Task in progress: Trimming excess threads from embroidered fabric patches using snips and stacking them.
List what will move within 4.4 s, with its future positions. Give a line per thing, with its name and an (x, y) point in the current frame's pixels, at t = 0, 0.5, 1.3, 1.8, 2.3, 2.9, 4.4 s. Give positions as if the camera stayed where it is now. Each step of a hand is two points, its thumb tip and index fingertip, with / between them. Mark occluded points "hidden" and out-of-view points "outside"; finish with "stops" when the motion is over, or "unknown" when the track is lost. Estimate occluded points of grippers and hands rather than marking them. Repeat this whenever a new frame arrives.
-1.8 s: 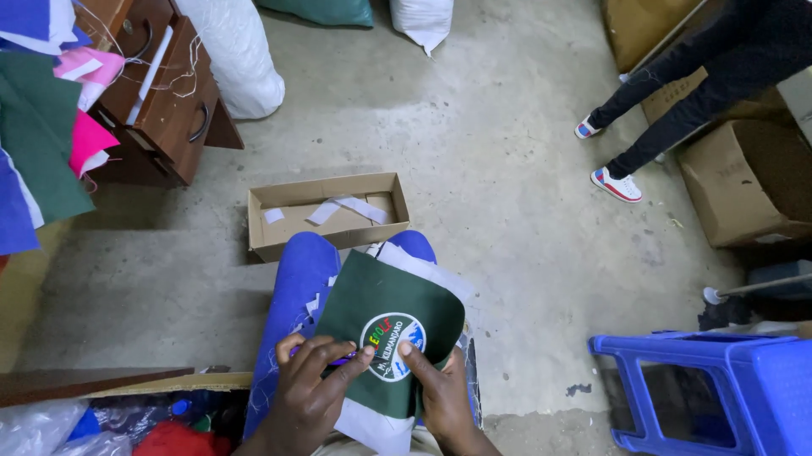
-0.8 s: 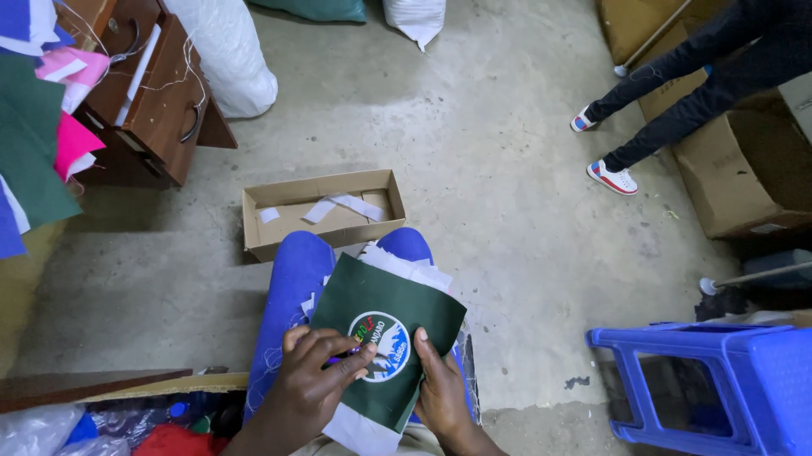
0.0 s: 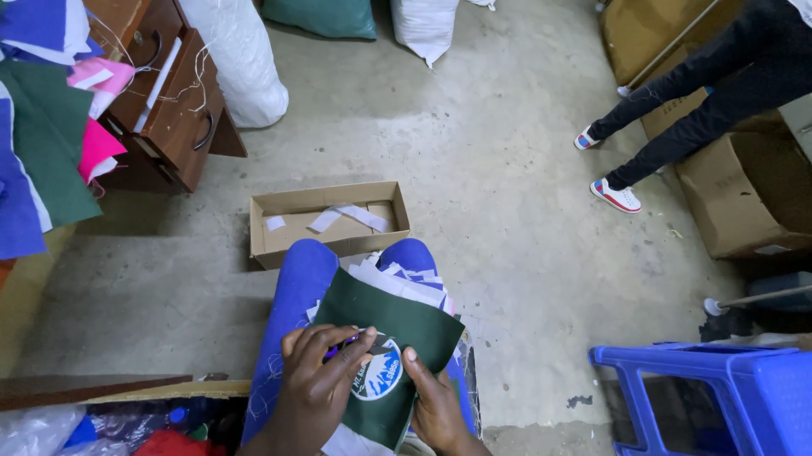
purple thread snips: (350, 345) (351, 352) (352, 353) (340, 342) (348, 354) (338, 357) (362, 377)
left hand: (365, 365)/(374, 333) (369, 369)/(374, 338) (368, 369)/(373, 338) (354, 356)/(360, 329) (368, 366)/(373, 336) (361, 368)/(367, 342) (374, 393)/(386, 362)
right hand: (411, 355)/(392, 340) (413, 354)/(401, 330) (414, 353)/(403, 328) (410, 358)/(400, 330) (410, 359)/(400, 331) (411, 357)/(399, 327) (418, 342)/(406, 352)

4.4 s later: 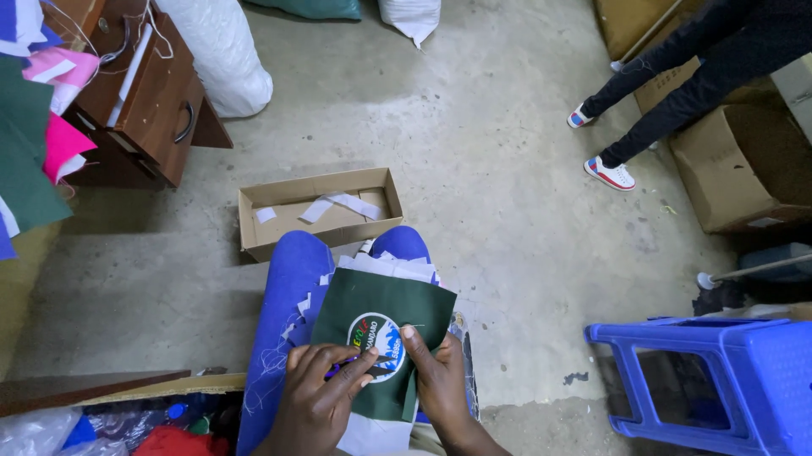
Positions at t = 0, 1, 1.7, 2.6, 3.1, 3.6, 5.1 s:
left hand: (364, 383)/(375, 352) (366, 385)/(376, 354) (367, 382)/(378, 363) (364, 384)/(377, 360) (367, 382)/(374, 354) (365, 384)/(375, 357) (332, 362)/(350, 358)
right hand: (406, 332)/(395, 342) (411, 336)/(397, 341) (408, 336)/(393, 343) (408, 335)/(393, 344) (409, 335)/(395, 341) (410, 337)/(396, 343) (428, 329)/(404, 316)

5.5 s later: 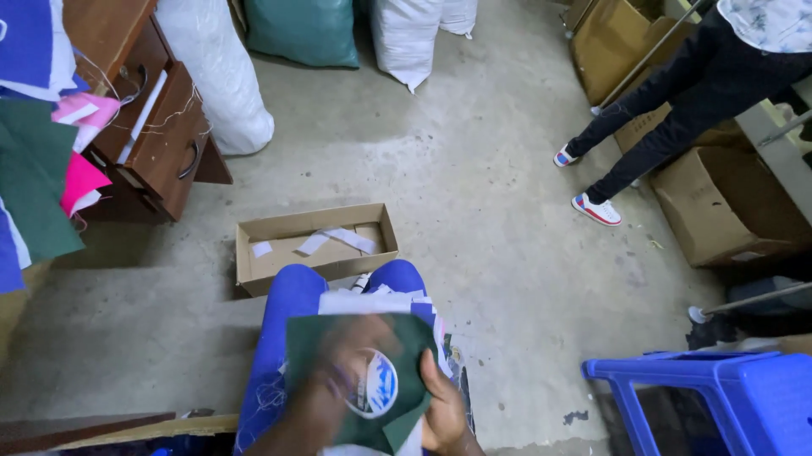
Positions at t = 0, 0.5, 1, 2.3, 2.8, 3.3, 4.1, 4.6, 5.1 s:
purple thread snips: (340, 377) (288, 334) (313, 344) hidden outside (345, 354) (313, 383) (322, 378) (314, 380)
green embroidered fabric patch: (368, 383) (374, 382) (392, 367) outside outside outside stops
green embroidered fabric patch: hidden hidden hidden hidden (383, 355) (351, 379) (383, 368) stops
left hand: (356, 369)/(373, 348) (296, 349)/(279, 307) (329, 338)/(342, 319) outside outside (366, 349)/(388, 337) (325, 357)/(332, 316) (342, 363)/(343, 338) (326, 400)/(336, 368)
right hand: (429, 356)/(386, 345) (440, 356)/(399, 342) (427, 373)/(450, 332) unknown

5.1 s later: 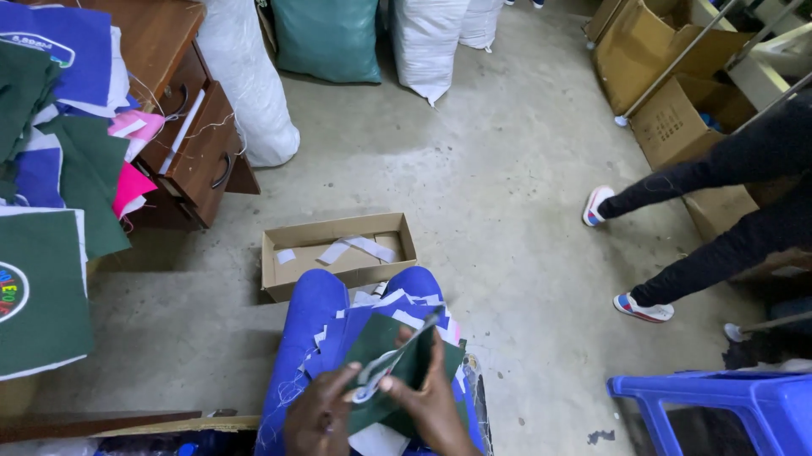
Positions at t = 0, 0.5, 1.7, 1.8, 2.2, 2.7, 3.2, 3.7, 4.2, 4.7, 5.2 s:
purple thread snips: (329, 381) (321, 382) (354, 398) (354, 402) (362, 397) (336, 409) (354, 415) (325, 396) (357, 402) (360, 415) (362, 407)
green embroidered fabric patch: (391, 367) (378, 392) (392, 377) (389, 375) (380, 375) (372, 393) (375, 400) (384, 396) (384, 410) (378, 428) (390, 422)
left hand: (340, 400)/(349, 370) (343, 365)/(349, 344) (378, 399)/(370, 360) (377, 395)/(371, 366) (364, 394)/(370, 380) (365, 403)/(362, 422) (366, 408)/(354, 411) (343, 386)/(353, 353) (367, 394)/(372, 378) (376, 416)/(376, 411) (279, 375)/(288, 368)
right hand: (385, 381)/(427, 320) (403, 392)/(397, 355) (434, 359)/(420, 352) (434, 361)/(417, 355) (393, 400)/(395, 359) (402, 386)/(398, 359) (400, 393)/(392, 378) (419, 385)/(411, 361) (417, 402)/(410, 362) (402, 417)/(390, 397) (425, 410)/(417, 377)

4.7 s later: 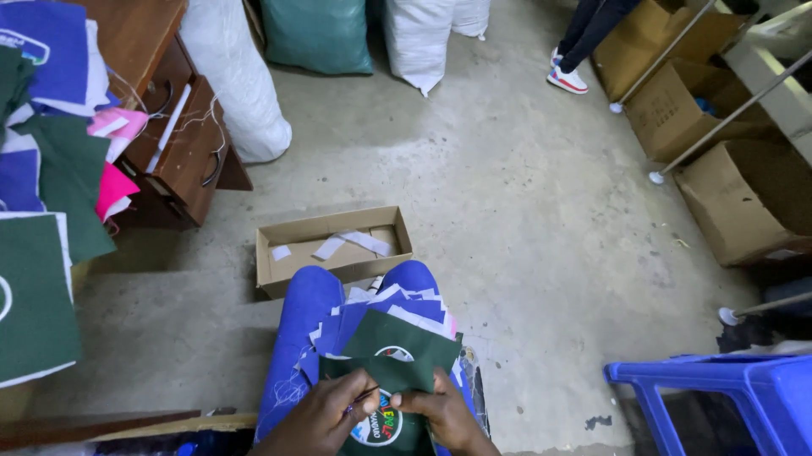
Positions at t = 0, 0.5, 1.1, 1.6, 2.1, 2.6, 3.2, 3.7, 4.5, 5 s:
purple thread snips: (358, 403) (360, 395) (362, 386) (360, 387) (348, 401) (359, 403) (371, 407) (374, 414) (372, 414) (368, 419)
green embroidered fabric patch: (376, 415) (388, 408) (377, 385) (379, 390) (381, 391) (382, 396) (389, 386) (389, 385) (385, 392) (388, 392)
left hand: (373, 404)/(373, 399) (275, 364)/(285, 356) (367, 398)/(367, 360) (365, 401)/(366, 375) (365, 406)/(369, 380) (368, 401)/(373, 375) (375, 420)/(378, 390) (381, 427)/(386, 395) (363, 421)/(377, 397) (371, 431)/(376, 402)
right hand: (400, 404)/(388, 384) (424, 397)/(415, 364) (407, 358)/(403, 344) (407, 363)/(404, 350) (410, 364)/(406, 351) (408, 366)/(405, 358) (421, 354)/(414, 338) (421, 354)/(414, 341) (415, 360)/(409, 354) (417, 359)/(408, 349)

